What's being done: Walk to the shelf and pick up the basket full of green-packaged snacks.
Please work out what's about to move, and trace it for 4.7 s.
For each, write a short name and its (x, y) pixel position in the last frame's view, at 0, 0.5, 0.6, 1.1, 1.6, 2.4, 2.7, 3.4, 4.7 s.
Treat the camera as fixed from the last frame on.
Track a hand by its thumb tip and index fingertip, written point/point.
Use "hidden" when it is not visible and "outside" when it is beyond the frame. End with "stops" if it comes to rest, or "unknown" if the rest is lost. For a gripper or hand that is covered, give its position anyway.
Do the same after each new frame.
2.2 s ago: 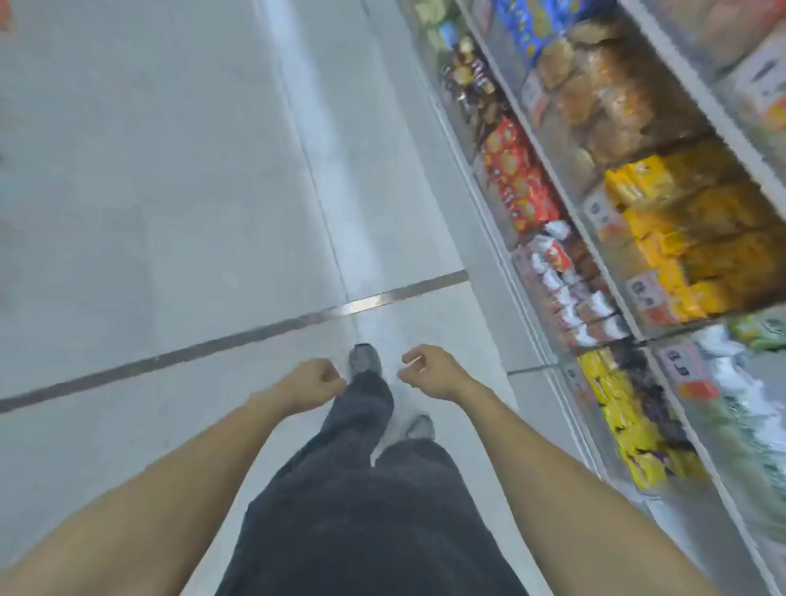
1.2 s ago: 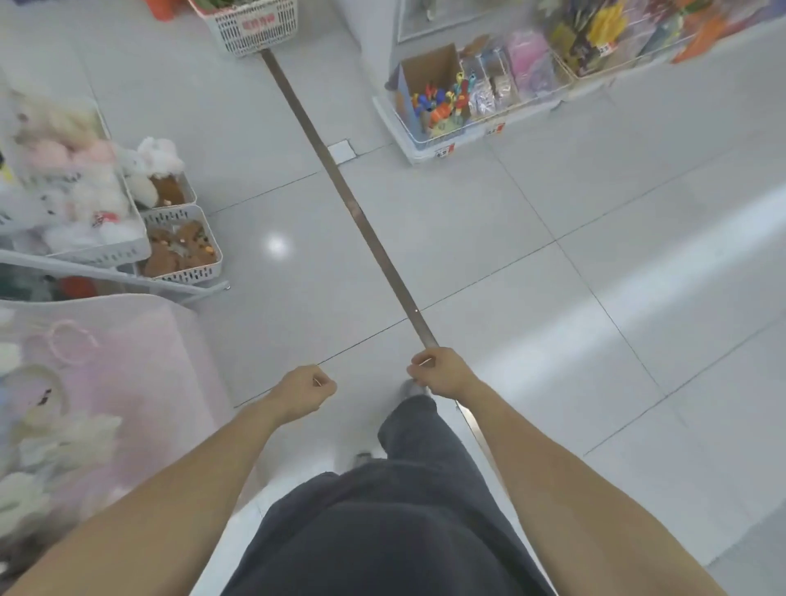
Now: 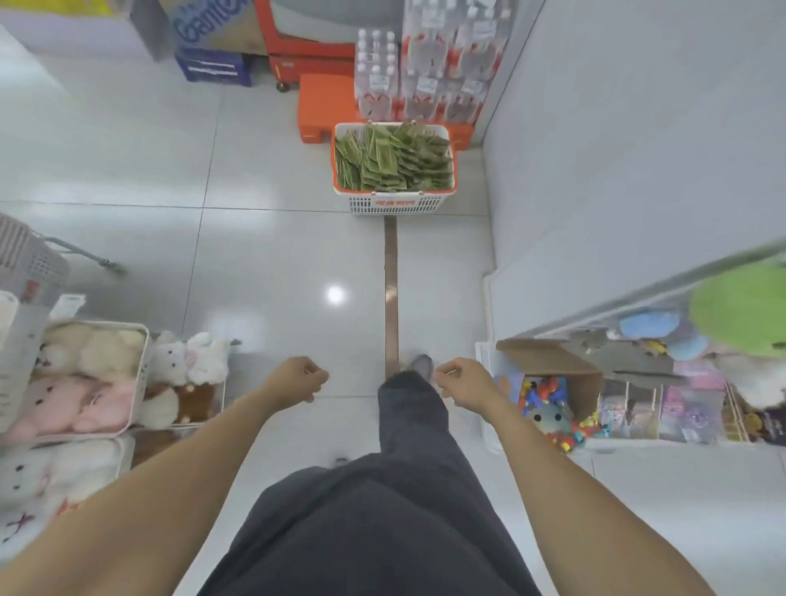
white shopping basket with orange handles: (394, 166) (394, 166) (394, 166) (394, 166) (390, 173) (395, 141) (390, 131) (399, 183) outside
left hand: (324, 373)/(319, 380) (364, 179)/(362, 188) (362, 152)/(359, 162) (351, 140)/(349, 143) (345, 159)/(329, 158) (362, 110)/(368, 124) (350, 87)/(353, 104) (405, 117)/(383, 120) outside
right hand: (435, 376)/(436, 378) (443, 172)/(446, 171) (443, 143)/(444, 142) (436, 132)/(439, 140) (442, 162)/(451, 167) (433, 110)/(428, 120) (438, 97)/(431, 107) (437, 199)/(416, 197) outside

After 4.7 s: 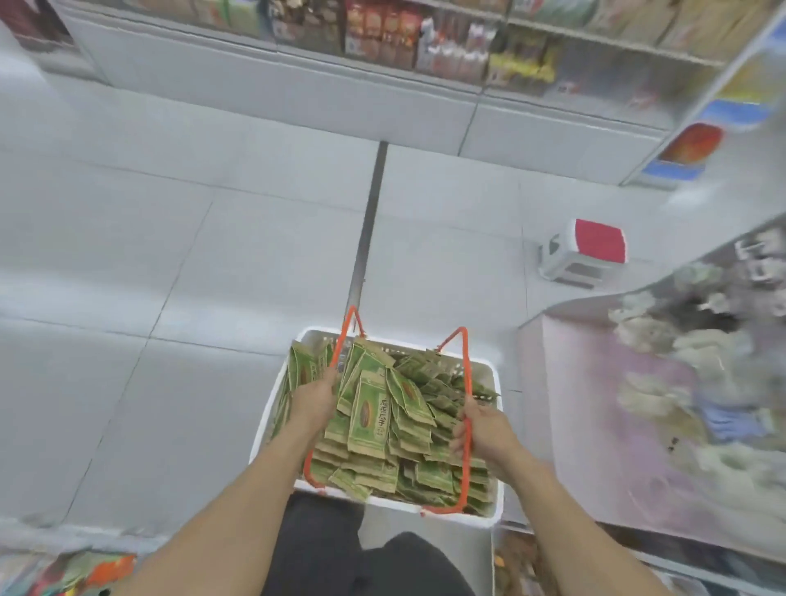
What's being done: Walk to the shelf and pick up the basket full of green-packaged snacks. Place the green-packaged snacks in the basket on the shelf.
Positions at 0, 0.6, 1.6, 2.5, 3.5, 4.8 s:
white shopping basket with orange handles: (381, 424) (480, 198) (573, 98) (642, 85) (597, 159) (567, 184)
left hand: (336, 367)/(334, 395) (455, 144)/(454, 158) (573, 41)/(571, 48) (637, 36)/(641, 42) (595, 121)/(597, 136) (585, 158)/(577, 161)
right hand: (467, 399)/(458, 422) (546, 187)/(535, 199) (632, 85)/(625, 87) (701, 57)/(691, 66) (647, 145)/(644, 150) (593, 170)/(597, 165)

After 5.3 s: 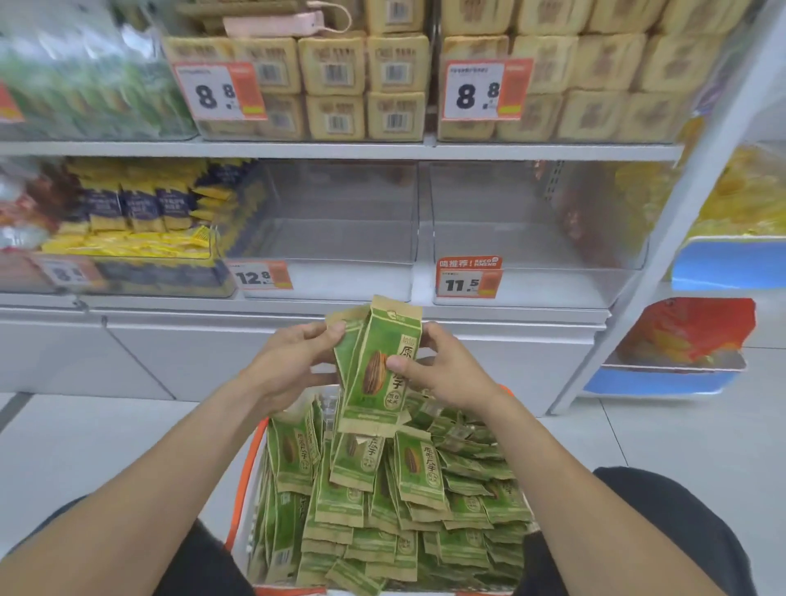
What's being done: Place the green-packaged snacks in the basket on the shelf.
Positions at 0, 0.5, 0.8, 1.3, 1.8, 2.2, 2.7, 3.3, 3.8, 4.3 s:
bunch of green sunflower seed packets: (376, 365) (354, 296) (356, 276) (315, 235) (290, 200) stops
left hand: (346, 328)/(359, 335) (359, 312)/(352, 272) (347, 276)/(347, 255) (309, 253)/(301, 222) (259, 261)/(209, 218) (259, 257)/(209, 211) (260, 260)/(213, 214) (258, 262)/(217, 218) (357, 415)/(340, 400) (387, 432)/(370, 440)
right hand: (386, 360)/(400, 336) (365, 293)/(384, 273) (365, 296)/(369, 268) (319, 267)/(334, 228) (288, 217)/(307, 192) (284, 210)/(304, 185) (292, 206)/(305, 189) (287, 216)/(298, 207) (377, 418)/(391, 413) (385, 468)/(415, 426)

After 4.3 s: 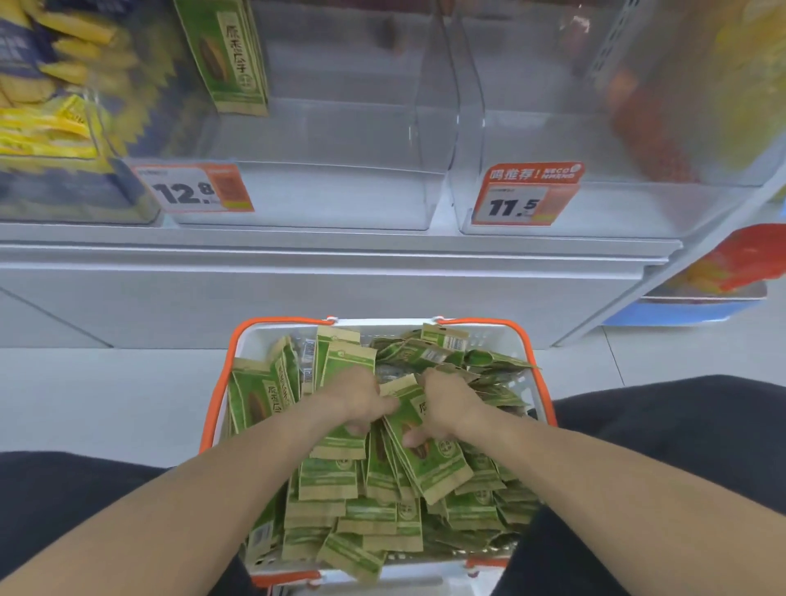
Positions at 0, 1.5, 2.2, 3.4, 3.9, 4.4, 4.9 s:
bunch of green sunflower seed packets: (424, 436) (406, 421) (419, 429) (322, 237) (255, 101) (216, 72) (213, 58)
left hand: (400, 401)/(378, 409) (389, 380)/(367, 372) (429, 400)/(405, 402) (314, 228)/(313, 193) (224, 167)/(209, 110) (190, 168)/(85, 87) (193, 176)/(87, 95)
right hand: (400, 445)/(429, 385) (467, 393)/(473, 403) (419, 431)/(422, 443) (330, 260)/(358, 204) (261, 184)/(300, 102) (231, 105)/(255, 67) (218, 75)/(260, 56)

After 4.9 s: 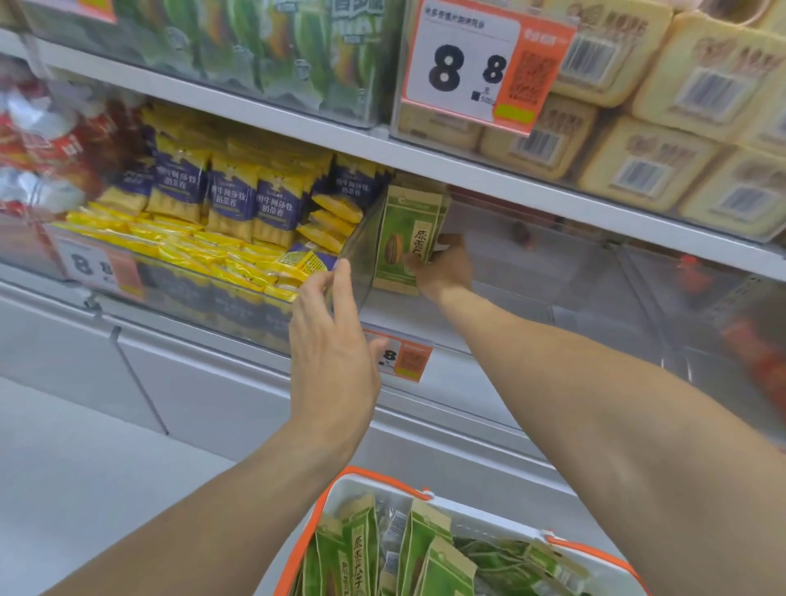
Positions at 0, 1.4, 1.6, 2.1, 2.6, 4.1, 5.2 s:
bunch of green sunflower seed packets: (409, 240) (411, 215) stops
bunch of green sunflower seed packets: hidden (513, 582) (513, 582) outside (545, 595) (501, 576) (579, 494)
left hand: (381, 342)/(337, 266) outside/(454, 550) outside/(464, 535) outside/(511, 564) (522, 583)/(521, 582) (494, 595)/(499, 573) (602, 534)/(560, 452)
right hand: (404, 251)/(438, 242) outside/(547, 591) outside outside outside (530, 589)/outside (579, 535)/(592, 458)

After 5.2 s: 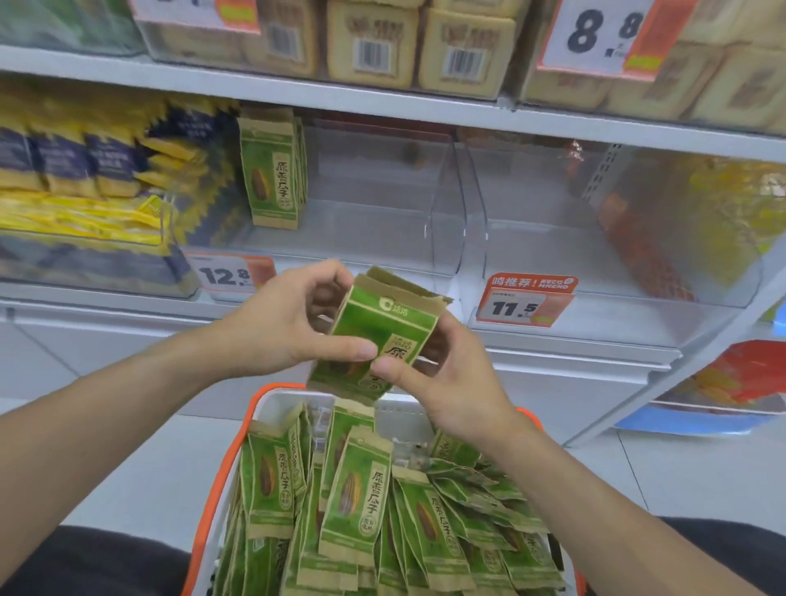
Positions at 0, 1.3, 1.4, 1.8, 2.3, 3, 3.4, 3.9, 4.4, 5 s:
bunch of green sunflower seed packets: (378, 338) (258, 190) (259, 189) (263, 228) stops
bunch of green sunflower seed packets: hidden hidden hidden hidden (422, 519) (422, 519) (433, 521) (433, 519) (447, 498) (430, 495)
left hand: (374, 354)/(362, 310) (267, 256)/(258, 251) (271, 265)/(260, 259) (268, 257)/(260, 250) (367, 382)/(359, 373) (382, 485)/(376, 448) (398, 476)/(395, 467) (427, 489)/(395, 455) (444, 493)/(422, 485) (407, 500)/(401, 474)
right hand: (371, 364)/(392, 310) (264, 187)/(282, 177) (261, 186)/(283, 177) (296, 168)/(301, 157) (412, 432)/(411, 423) (464, 496)/(450, 480) (427, 521)/(431, 497) (443, 547)/(448, 490) (484, 523)/(488, 517) (497, 432)/(503, 444)

